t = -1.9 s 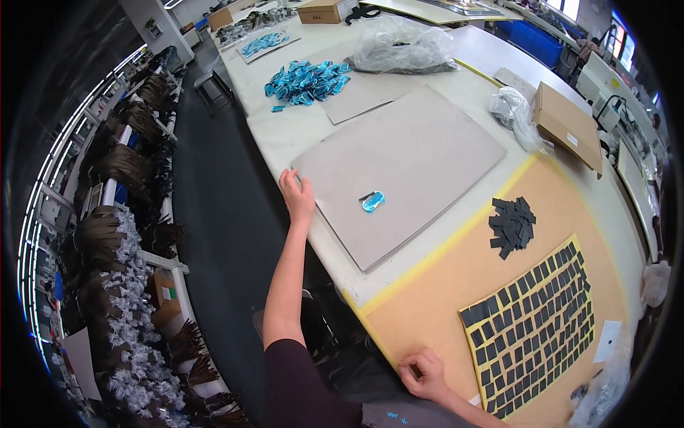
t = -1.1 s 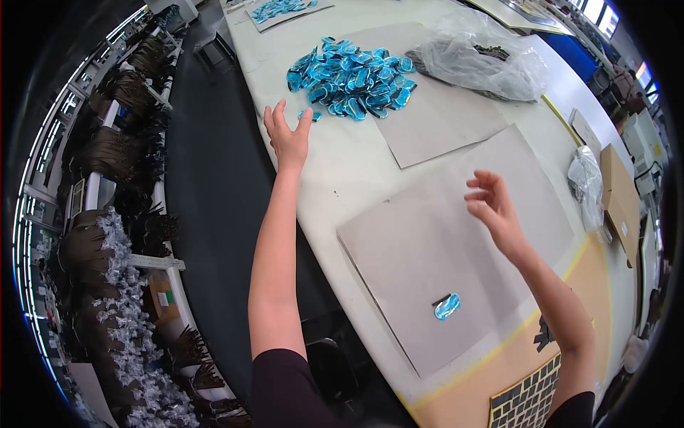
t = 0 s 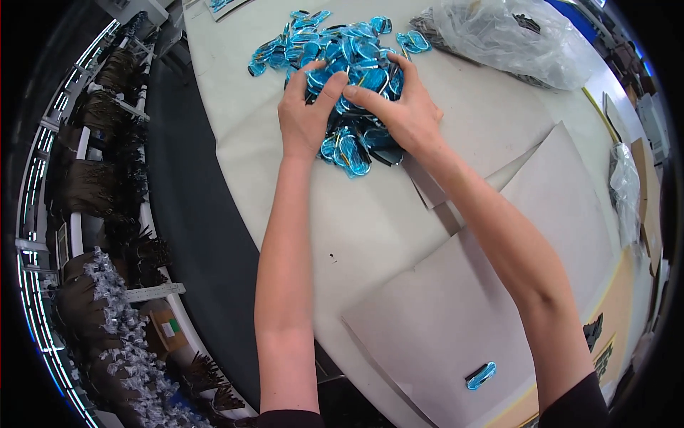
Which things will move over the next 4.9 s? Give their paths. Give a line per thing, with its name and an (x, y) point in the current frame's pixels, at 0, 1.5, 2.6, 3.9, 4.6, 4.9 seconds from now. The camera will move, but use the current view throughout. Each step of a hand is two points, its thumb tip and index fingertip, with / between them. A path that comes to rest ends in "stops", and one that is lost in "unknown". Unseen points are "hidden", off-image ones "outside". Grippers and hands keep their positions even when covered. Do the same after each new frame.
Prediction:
bunch of blue oval buckles: (353, 94) (583, 364) (496, 413) (503, 422) (505, 427) (505, 427)
blue oval buckle: (481, 376) (481, 376) (481, 376) (451, 361) outside outside
blue oval buckle: hidden hidden (460, 313) (460, 313) (519, 370) outside
left hand: (339, 78)/(321, 71) (565, 424)/(599, 396) outside/(493, 427) (458, 368)/(451, 357) outside outside
right hand: (351, 98)/(394, 63) (591, 412)/(624, 348) outside/(526, 422) outside outside/(542, 426) outside

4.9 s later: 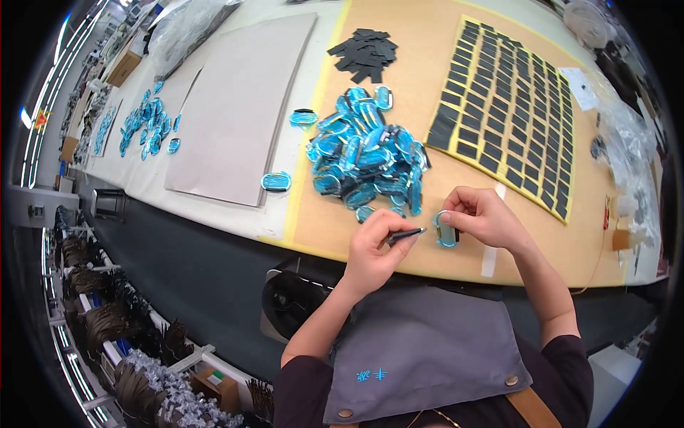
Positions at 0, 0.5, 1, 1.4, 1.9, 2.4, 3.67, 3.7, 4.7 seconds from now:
blue oval buckle: (406, 233) (448, 269) (427, 236) (452, 232) (473, 244) (440, 254) (446, 257) stops
blue oval buckle: (446, 228) (454, 231) (444, 227) (455, 233) (469, 240) (484, 248) stops
blue oval buckle: hidden (390, 224) (390, 224) (390, 224) (390, 224) (390, 224) (476, 247) (475, 242) (461, 229)
small black strips: hidden hidden hidden hidden (479, 243) (509, 220) (476, 230) (481, 226) (494, 212)
left hand: (410, 239)/(408, 229) (448, 268)/(446, 251) (437, 236)/(438, 221) (452, 237)/(448, 231) (468, 236)/(465, 231) (442, 227)/(439, 210) (465, 257)/(462, 250) (466, 255)/(464, 247) (399, 204)/(382, 207)
right hand: (444, 215)/(447, 212) (472, 249)/(466, 246) (452, 223)/(458, 217) (466, 238)/(471, 234) (487, 250)/(493, 247) (514, 209)/(507, 208) (480, 230)/(475, 236) (482, 228)/(478, 234) (493, 215)/(492, 204)

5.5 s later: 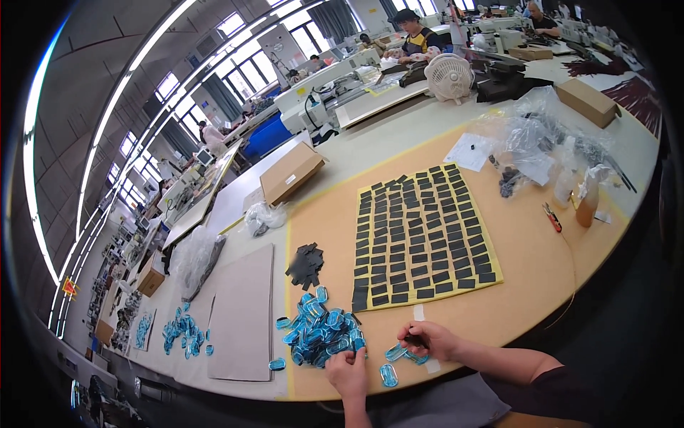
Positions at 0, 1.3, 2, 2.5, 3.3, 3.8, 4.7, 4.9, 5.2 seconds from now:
blue oval buckle: (354, 351) (398, 344) (396, 346) (403, 348) (394, 355) (392, 345) hidden hidden hidden
small black strips: (414, 340) (416, 337) (414, 345) (418, 340) (425, 331) (430, 331) hidden hidden hidden
yellow sheet with black rectangles: (419, 235) (419, 235) (419, 235) (419, 235) (419, 235) (419, 235) (415, 219) stops
left hand: (361, 351)/(353, 358) (404, 351)/(398, 352) (402, 355)/(399, 356) (405, 356)/(398, 346) (404, 351)/(403, 344) (392, 355)/(385, 350) (428, 345)/(417, 333) (428, 343)/(417, 331) (426, 337)/(417, 328)
right hand: (410, 331)/(403, 337) (404, 344)/(401, 344) (402, 351)/(403, 351) (406, 344)/(407, 345) (421, 323)/(415, 325) (421, 317)/(420, 327) (453, 265)/(459, 261) (456, 259)/(460, 257) (449, 274)/(460, 273)

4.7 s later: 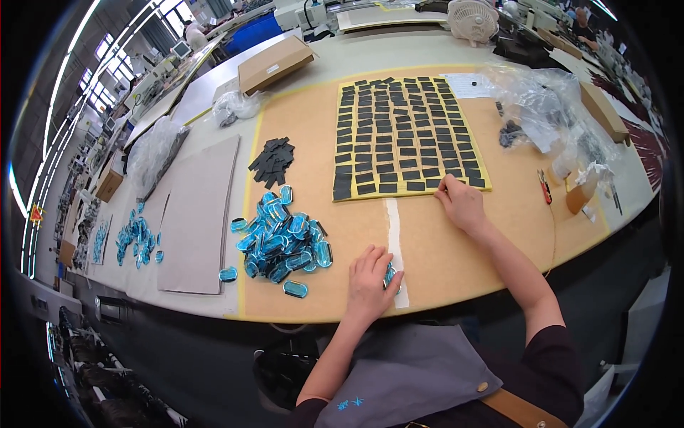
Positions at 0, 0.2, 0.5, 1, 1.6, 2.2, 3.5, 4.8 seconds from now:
blue oval buckle: (295, 289) (295, 289) (295, 289) (302, 289) (340, 294) (363, 279) (374, 292) (215, 314)
small black strips: hidden hidden hidden hidden (398, 278) (392, 278) (399, 284) (514, 190)
left hand: (399, 275)/(390, 257) (399, 272)/(390, 255) (400, 265)/(392, 252) (310, 293)/(297, 284) (348, 299)/(329, 289) (360, 280)/(366, 279) (366, 282)/(374, 284) (200, 333)/(213, 328)
right hand: (440, 192)/(446, 190) (443, 187)/(448, 187) (434, 200)/(445, 203) (382, 291)/(380, 271) (384, 283)/(384, 276) (375, 284)/(376, 282) (385, 290)/(381, 293) (517, 177)/(518, 186)

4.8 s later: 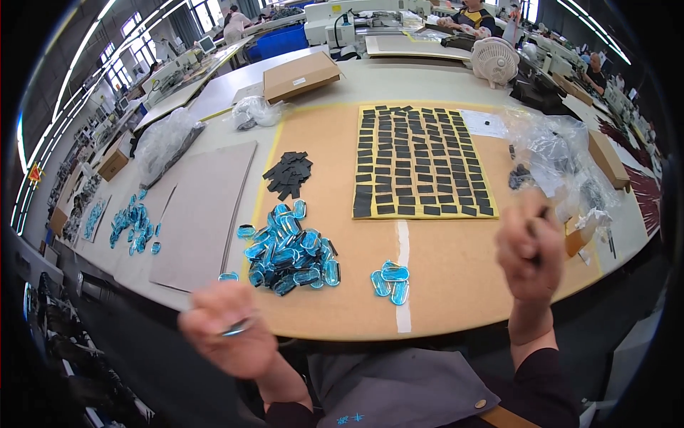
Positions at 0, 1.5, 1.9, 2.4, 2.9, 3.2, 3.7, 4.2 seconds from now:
blue oval buckle: (235, 327) (404, 285) (394, 285) stops
blue oval buckle: hidden hidden hidden (325, 287) (377, 318) (394, 325) (392, 318) (398, 314)
small black strips: (537, 235) hidden hidden (428, 283) (402, 310) (404, 310) (410, 313) (415, 305)
left hand: (219, 348)/(231, 343) (409, 294)/(406, 272) (333, 291)/(328, 279) (324, 289)/(322, 284) (373, 318)/(369, 309) (385, 323)/(382, 315) (396, 322)/(391, 312) (391, 318)/(394, 309)
right hand: (540, 224)/(540, 232) (421, 277)/(417, 286) (426, 274)/(424, 282) (410, 281)/(411, 283) (385, 319)/(387, 319) (396, 316)/(397, 326) (397, 318)/(399, 323) (401, 310)/(400, 315)

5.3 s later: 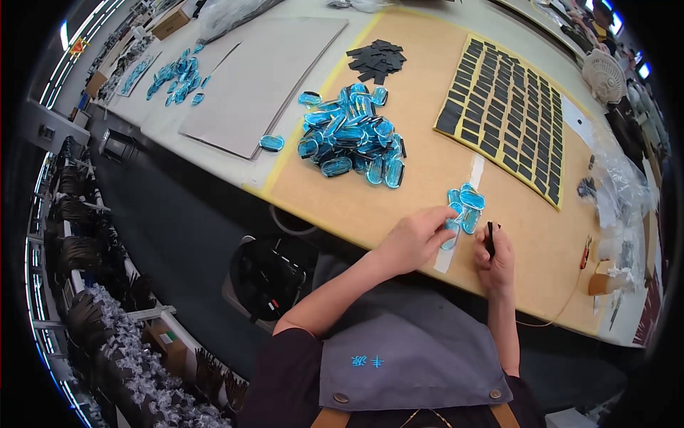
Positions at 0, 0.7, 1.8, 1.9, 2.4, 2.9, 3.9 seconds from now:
blue oval buckle: (450, 233) (436, 218) stops
blue oval buckle: (393, 172) (415, 187) (453, 254) (452, 254) (450, 252) (455, 244) (478, 221)
small black strips: (489, 240) (492, 228) hidden hidden (475, 231) (475, 225) hidden
left hand: (451, 239)/(454, 219) (419, 187)/(418, 184) (455, 235)/(458, 232) (455, 235)/(457, 232) (455, 236)/(459, 235) (446, 226)/(449, 216) (242, 295)/(239, 297)
right hand: (496, 227)/(488, 234) (484, 223)/(477, 223) (470, 239)/(464, 239) (469, 238)/(464, 239) (466, 237)/(461, 233) (473, 229)/(463, 227) (494, 215)/(482, 207)

